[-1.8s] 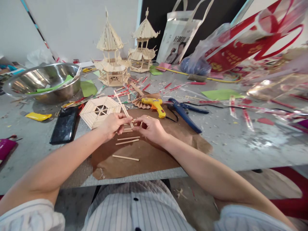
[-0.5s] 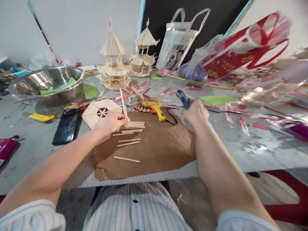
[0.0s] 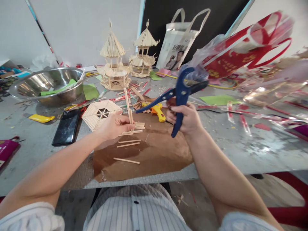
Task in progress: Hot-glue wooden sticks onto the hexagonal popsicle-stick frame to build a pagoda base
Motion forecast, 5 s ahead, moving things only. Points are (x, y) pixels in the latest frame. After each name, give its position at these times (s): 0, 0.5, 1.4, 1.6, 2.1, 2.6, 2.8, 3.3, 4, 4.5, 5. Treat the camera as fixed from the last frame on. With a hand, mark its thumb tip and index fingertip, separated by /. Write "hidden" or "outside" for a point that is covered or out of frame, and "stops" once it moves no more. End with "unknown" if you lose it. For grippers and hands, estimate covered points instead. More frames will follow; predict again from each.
blue-handled cutter: (180, 95) (155, 111) (152, 122) (150, 123) (149, 126) (148, 129) (148, 129) (147, 125) (142, 115) (139, 115) (138, 114)
long wooden stick: (128, 107) (132, 111) (134, 122) (132, 123) (137, 125) (139, 128) (139, 128) (139, 122) (133, 111) (130, 111) (130, 111)
short wooden stick: (132, 119) (136, 125) (132, 137) (131, 137) (131, 138) (133, 141) (133, 141) (131, 137) (129, 138) stops
left hand: (135, 126)/(133, 130) (140, 132)/(140, 134) (133, 143)/(133, 147) (132, 144)/(132, 148) (132, 146)/(132, 149) (134, 147)/(132, 151) (135, 148)/(133, 151) (132, 142)/(132, 144) (131, 120)/(131, 125) (129, 120)/(126, 127) (128, 120)/(124, 128)
right hand: (172, 110)/(172, 105) (152, 121)/(144, 119) (156, 128)/(144, 119) (156, 130)/(143, 122) (154, 132)/(141, 124) (154, 135)/(141, 127) (154, 135)/(141, 127) (151, 131)/(145, 126) (142, 121)/(145, 119) (140, 121)/(142, 120) (139, 121)/(142, 121)

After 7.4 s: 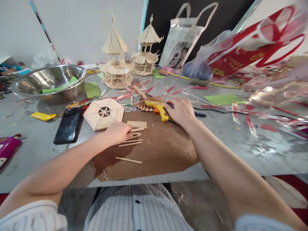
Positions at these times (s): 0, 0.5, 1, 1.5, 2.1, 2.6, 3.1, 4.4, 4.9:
long wooden chopstick: hidden hidden hidden hidden (129, 92) (111, 70) (156, 95) (152, 104) (168, 101)
clear plastic chopstick wrapper: hidden hidden hidden hidden hidden (109, 67) (159, 92) (147, 107) (141, 112)
left hand: (131, 135)/(128, 136) (131, 136)/(128, 136) (133, 133)/(128, 134) (126, 120)/(118, 119) (123, 122)/(119, 119) (121, 115)/(119, 111) (131, 116)/(130, 122) (132, 118)/(125, 128) (123, 121)/(116, 127)
right hand: (165, 104)/(165, 103) (132, 102)/(131, 103) (128, 106)/(126, 104) (125, 106)/(125, 105) (126, 101)/(126, 101) (124, 85)/(125, 84) (149, 99)/(148, 103) (166, 91)/(162, 97) (196, 84)/(185, 92)

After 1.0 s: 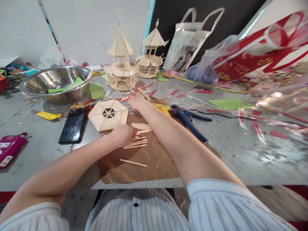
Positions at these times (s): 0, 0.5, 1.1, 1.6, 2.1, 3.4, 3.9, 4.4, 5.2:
long wooden chopstick: hidden hidden (133, 94) (118, 72) (164, 97) (160, 106) (176, 104) (159, 100) (138, 123)
clear plastic chopstick wrapper: hidden hidden hidden (115, 68) (166, 95) (153, 109) (146, 114) hidden hidden
left hand: (137, 135)/(133, 136) (131, 121)/(123, 120) (128, 124)/(123, 120) (126, 116)/(124, 113) (137, 118)/(136, 124) (138, 120)/(130, 129) (128, 122)/(121, 128) (120, 101)/(116, 90) (130, 127)/(122, 129)
right hand: (132, 107)/(131, 106) (130, 107)/(129, 106) (130, 102)/(130, 103) (130, 86)/(130, 86) (157, 101)/(154, 105) (173, 93)/(169, 100) (204, 87)/(192, 95) (181, 92)/(179, 96) (145, 131)/(143, 129)

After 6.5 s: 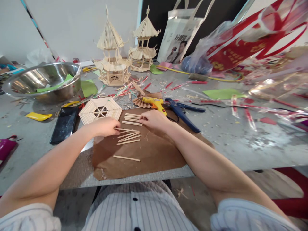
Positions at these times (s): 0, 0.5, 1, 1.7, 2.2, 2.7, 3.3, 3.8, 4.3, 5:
thin wrapped chopstick: hidden (124, 130) (126, 130) (123, 128) (126, 120) (132, 112) (122, 91) (119, 99) stops
pair of short wooden sticks: hidden hidden hidden hidden hidden (126, 131) (126, 131) (131, 131) (131, 132) (133, 120)
left hand: (120, 133)/(116, 133) (118, 134)/(116, 134) (122, 134)/(116, 135) (119, 132)/(113, 132) (121, 121)/(114, 124) (123, 114)/(122, 117) (119, 111)/(119, 111) (127, 131)/(122, 131) (127, 133)/(124, 132) (128, 124)/(128, 126)
right hand: (141, 121)/(140, 122) (138, 123)/(139, 121) (139, 132)/(138, 130) (137, 129)/(138, 129) (135, 132)/(138, 127) (137, 115)/(140, 119) (135, 96)/(136, 100) (136, 106)/(137, 107) (136, 129)/(134, 130) (138, 121)/(135, 119)

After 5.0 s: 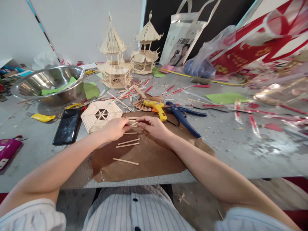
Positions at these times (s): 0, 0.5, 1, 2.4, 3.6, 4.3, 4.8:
pair of short wooden sticks: (133, 124) (136, 122) (135, 127) (137, 126) (138, 126) (137, 130) (138, 125)
left hand: (129, 128)/(129, 129) (130, 128)/(129, 132) (132, 133)/(133, 136) (134, 133)/(133, 138) (134, 136)/(134, 137) (130, 134)/(130, 136) (135, 135)/(134, 141)
right hand: (138, 124)/(135, 122) (142, 118)/(142, 117) (139, 121)/(138, 117) (140, 121)/(141, 117) (140, 123)/(139, 122) (139, 125)/(137, 124) (137, 124)/(137, 124)

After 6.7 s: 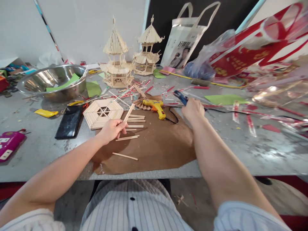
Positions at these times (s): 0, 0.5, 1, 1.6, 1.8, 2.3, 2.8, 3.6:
yellow hot glue gun: (155, 107) (155, 107) (155, 107) (155, 105) (154, 101) (168, 92) (153, 103) (153, 107)
pleated brown paper fan: (142, 104) (142, 104) (142, 104) (142, 104) (138, 99) (137, 115) stops

